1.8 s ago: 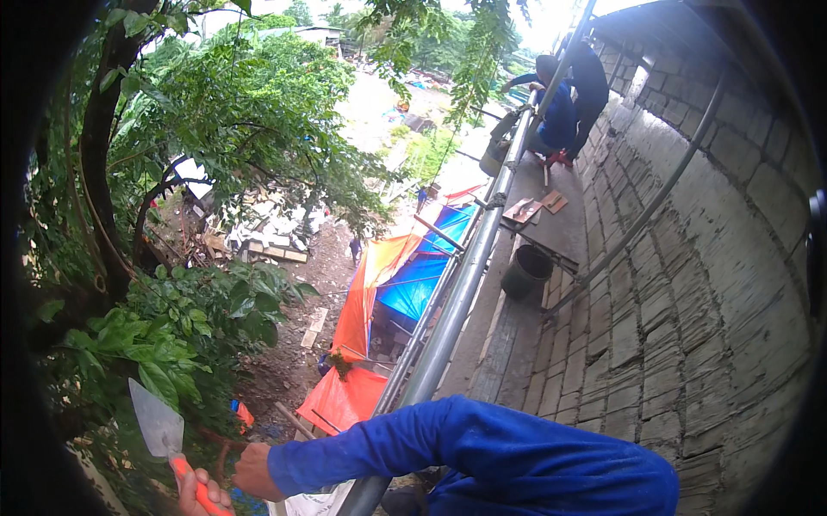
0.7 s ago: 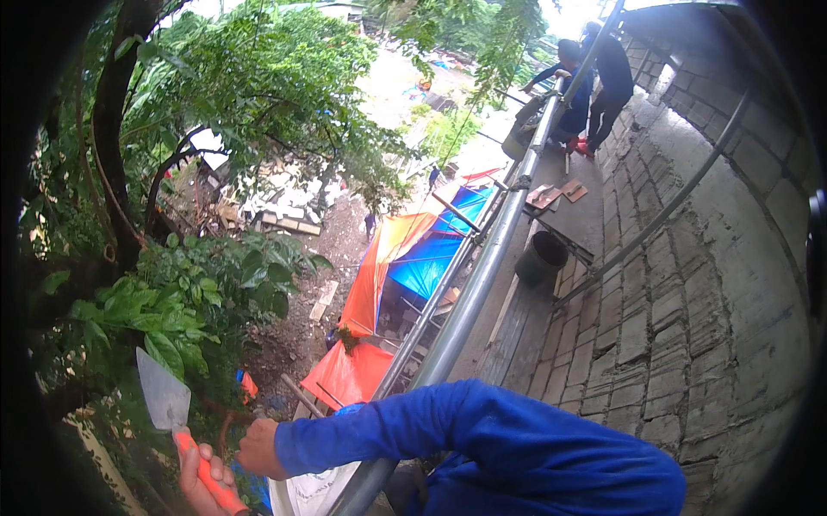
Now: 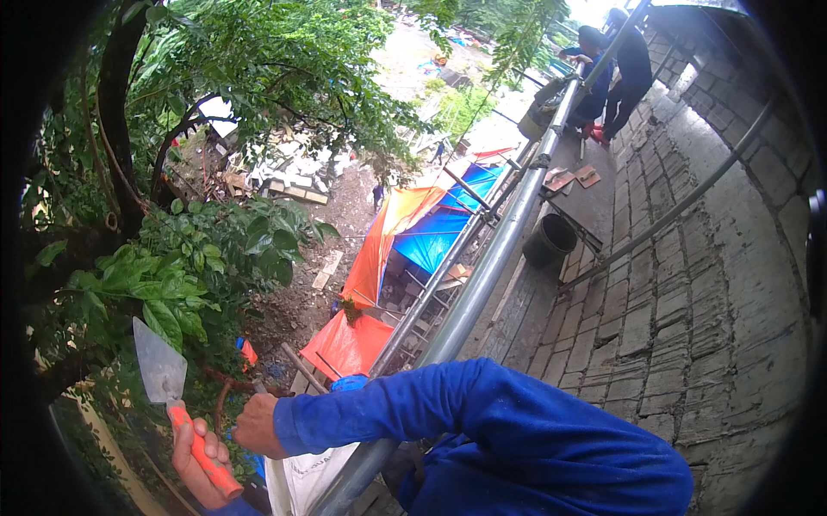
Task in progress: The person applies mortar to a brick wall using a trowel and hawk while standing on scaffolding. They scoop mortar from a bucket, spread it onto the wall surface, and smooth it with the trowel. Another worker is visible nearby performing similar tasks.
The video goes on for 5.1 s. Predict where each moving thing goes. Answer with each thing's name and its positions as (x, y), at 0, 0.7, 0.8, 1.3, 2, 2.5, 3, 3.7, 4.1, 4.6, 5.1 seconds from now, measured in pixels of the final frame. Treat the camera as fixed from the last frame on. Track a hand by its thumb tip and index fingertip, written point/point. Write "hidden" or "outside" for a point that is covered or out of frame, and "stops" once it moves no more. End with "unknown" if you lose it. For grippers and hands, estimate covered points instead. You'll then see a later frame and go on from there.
right hand: (263, 439)/(261, 434) (264, 440)/(260, 434) (264, 440)/(260, 434) (264, 441)/(263, 436) (262, 439)/(259, 435) (283, 459)/(274, 454) (286, 465)/(279, 460) (278, 465)/(275, 459) (278, 464)/(275, 458) (276, 464)/(281, 463) (272, 461)/(274, 456)

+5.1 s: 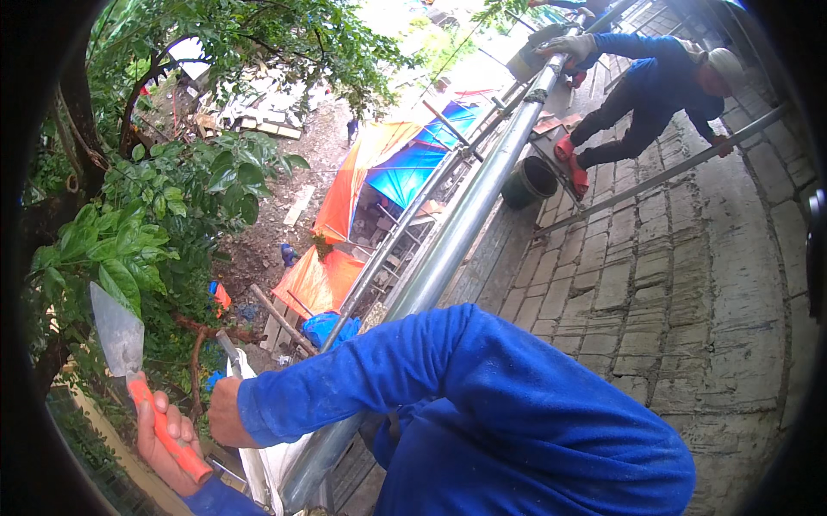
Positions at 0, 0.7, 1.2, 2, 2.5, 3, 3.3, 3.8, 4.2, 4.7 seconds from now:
orange-handled pointed trowel: (134, 377) (134, 380) (135, 378) (134, 379) (134, 379) (135, 378) (136, 383) (140, 388) (134, 387) (165, 368)
left hand: (141, 402)/(139, 375) (144, 402)/(141, 374) (143, 403)/(141, 374) (144, 404)/(139, 375) (144, 403)/(140, 375) (144, 402)/(140, 374) (149, 406)/(144, 380) (147, 395)/(144, 378) (147, 395)/(142, 378) (187, 389)/(176, 353)
right hand: (241, 427)/(242, 422) (243, 428)/(244, 425) (243, 426)/(244, 422) (243, 423)/(243, 419) (243, 423)/(243, 419) (245, 423)/(244, 420) (243, 423)/(241, 420) (224, 365)/(220, 361) (218, 372)/(215, 360) (256, 376)/(246, 370)

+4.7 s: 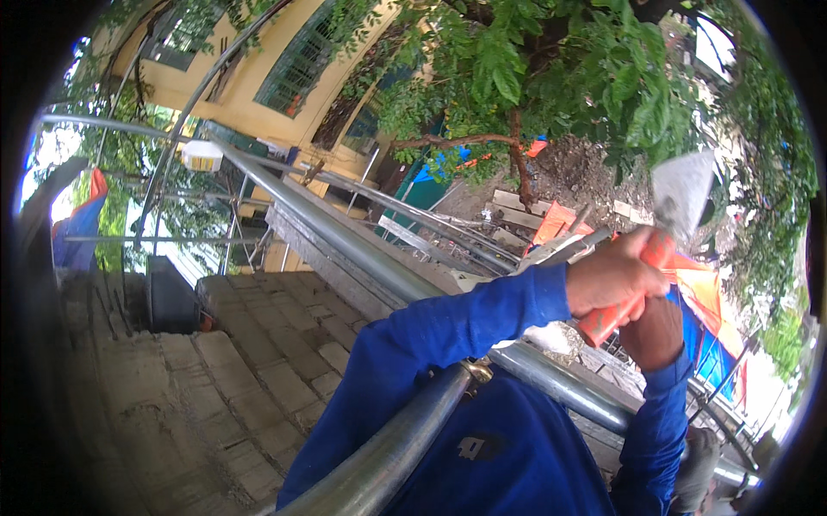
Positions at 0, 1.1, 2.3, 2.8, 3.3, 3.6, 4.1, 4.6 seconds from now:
left hand: (665, 289)/(665, 250) (642, 284)/(649, 239) (647, 299)/(656, 239) (643, 296)/(652, 250) (643, 293)/(651, 253) (648, 291)/(655, 247) (648, 307)/(654, 250) (650, 309)/(657, 260)
right hand: (623, 313)/(625, 300) (594, 293)/(597, 289) (595, 290)/(598, 287) (589, 287)/(593, 283) (594, 294)/(596, 292) (594, 289)/(594, 287) (609, 311)/(606, 300) (611, 316)/(609, 300)

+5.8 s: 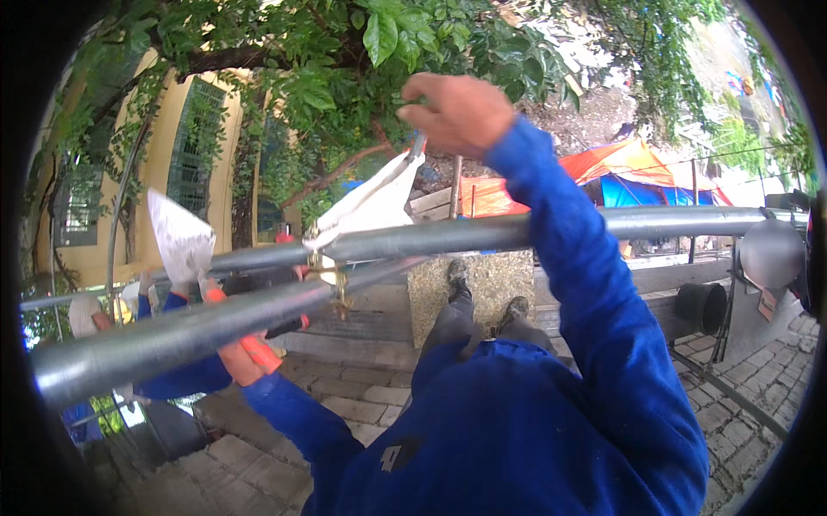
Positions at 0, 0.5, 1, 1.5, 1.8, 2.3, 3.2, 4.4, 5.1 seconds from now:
orange-handled pointed trowel: (208, 286) (319, 439) (568, 353) (638, 398) (600, 403) (601, 401) (649, 401) (733, 332) (736, 314)
left hand: (226, 313)/(215, 286) (336, 430)/(337, 407) (560, 393)/(564, 363) (613, 241)/(610, 208) (622, 196)/(587, 172) (577, 159)/(545, 140) (488, 110)/(456, 105) (803, 198)/(798, 178) unknown
right hand: (415, 121)/(424, 107) (584, 329)/(591, 308) (534, 409)/(536, 376) (605, 404)/(611, 397) (577, 415)/(582, 417) (581, 411)/(588, 410) (637, 405)/(635, 408) (726, 336)/(725, 339) (726, 318)/(727, 324)

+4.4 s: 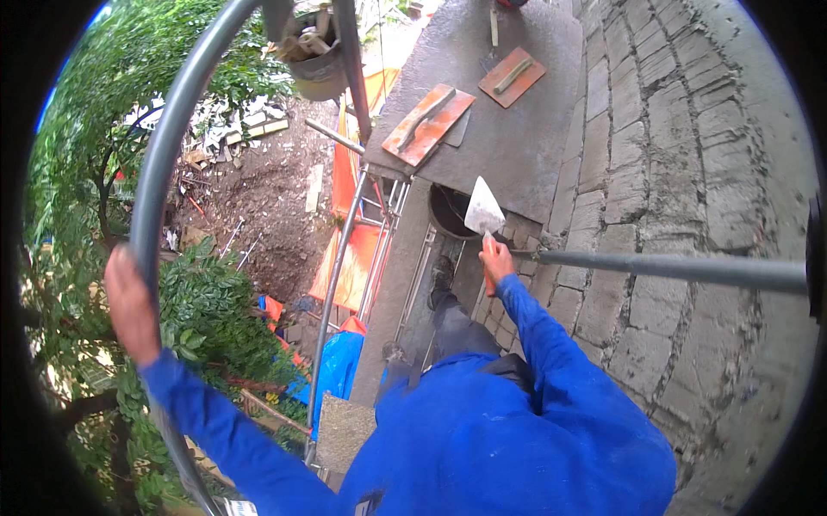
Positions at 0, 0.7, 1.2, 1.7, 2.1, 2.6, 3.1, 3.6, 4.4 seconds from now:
orange-handled pointed trowel: (487, 233) (490, 169) stops
long orange plastering float: (428, 124) (428, 124) (428, 124) (437, 123) (416, 101) (414, 107) stops
grey-handled pointed trowel: (452, 137) (452, 137) (452, 137) (452, 137) (452, 137) (452, 137) (445, 143) (482, 168) (465, 172)
left hand: (126, 257)/(119, 246) (98, 304)/(109, 303) (99, 312)/(113, 309) (99, 315)/(115, 313) (95, 329)/(108, 324) (90, 333)/(100, 334) (98, 321)/(112, 317) (122, 298)/(120, 298) (127, 269)/(128, 271)
right hand: (484, 253)/(494, 245) (484, 194)/(498, 187) (477, 184)/(493, 176) (416, 123)/(423, 130) (394, 110)/(401, 116) (404, 122)/(412, 125) (418, 157)/(431, 164) (472, 188)/(482, 189) (473, 199)/(470, 193)

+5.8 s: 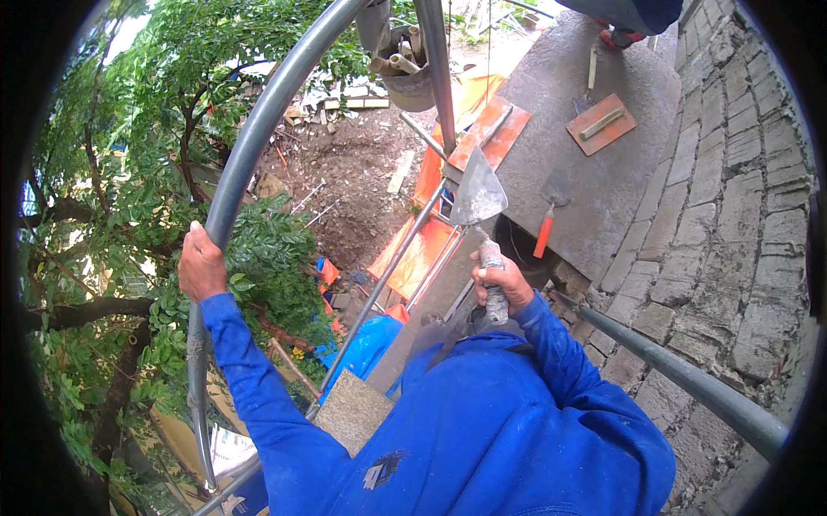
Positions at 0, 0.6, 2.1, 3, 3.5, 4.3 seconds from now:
grey-handled pointed trowel: (485, 233) (479, 237) (464, 226) (495, 229) (500, 221) (502, 223)
right hand: (483, 274)/(476, 258) (482, 276)/(488, 255) (476, 272)/(489, 246) (491, 271)/(509, 250) (502, 270)/(514, 247) (504, 269)/(515, 247)

